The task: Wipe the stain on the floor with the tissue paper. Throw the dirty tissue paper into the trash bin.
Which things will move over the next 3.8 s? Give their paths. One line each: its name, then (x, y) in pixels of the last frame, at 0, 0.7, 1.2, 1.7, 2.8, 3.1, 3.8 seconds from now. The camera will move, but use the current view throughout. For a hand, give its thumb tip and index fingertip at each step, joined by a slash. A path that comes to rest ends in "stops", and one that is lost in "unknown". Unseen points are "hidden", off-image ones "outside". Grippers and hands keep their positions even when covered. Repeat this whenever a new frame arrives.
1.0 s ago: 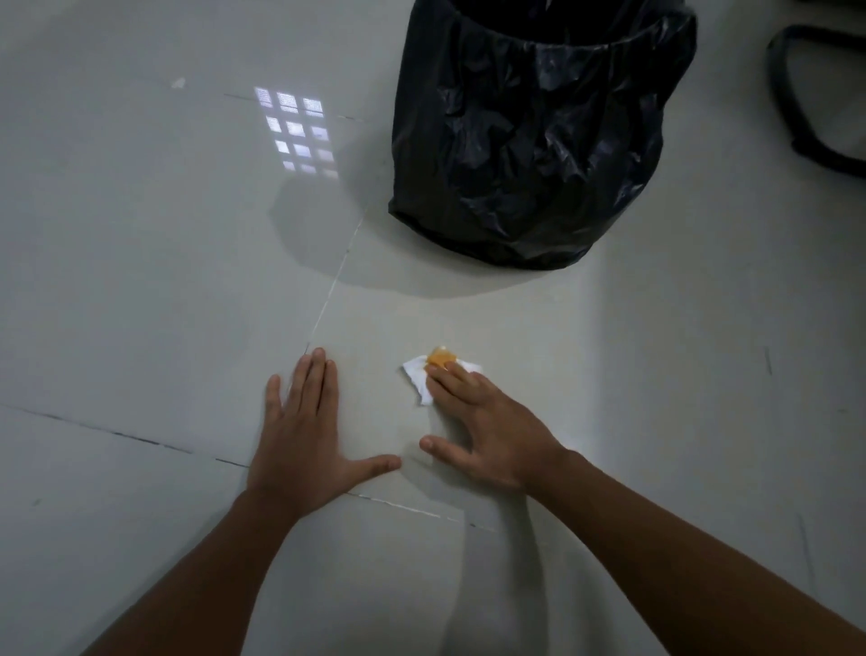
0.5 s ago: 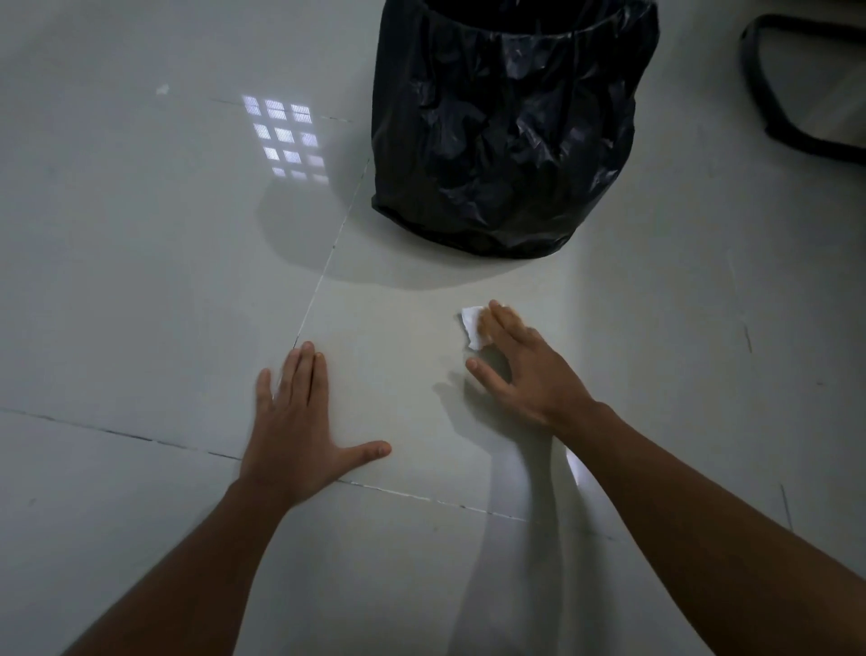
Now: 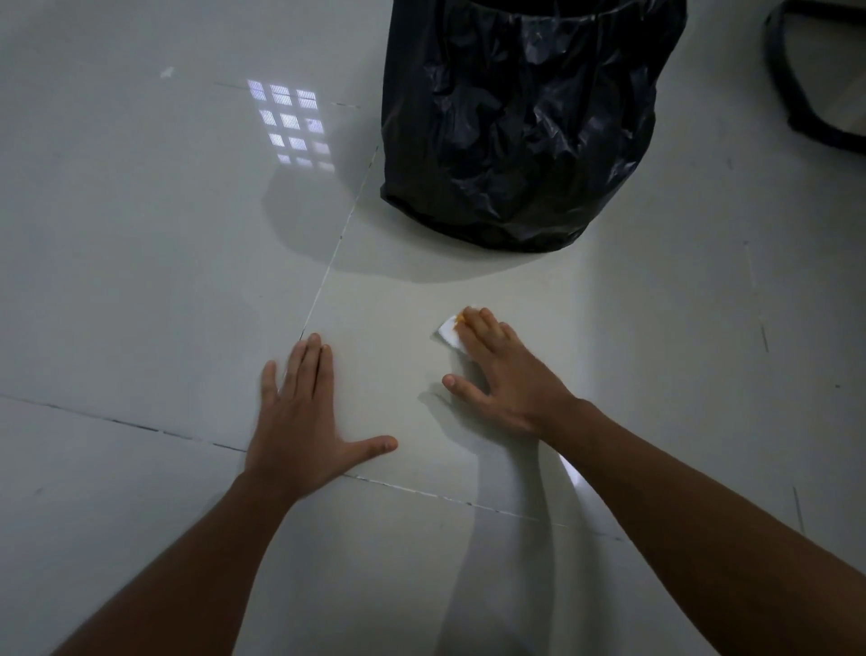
stained white tissue paper: (457, 333) (525, 337) (469, 412) (472, 404) (569, 178) (618, 0) (548, 8)
left hand: (393, 438)/(323, 351) (395, 439)/(323, 348) (394, 437)/(322, 346) (394, 438)/(323, 345) (550, 87)/(514, 97) outside outside/(484, 29)
right hand: (445, 376)/(461, 316) (511, 375)/(532, 320) (487, 446)/(470, 396) (483, 426)/(482, 384) (597, 149)/(581, 149) outside outside

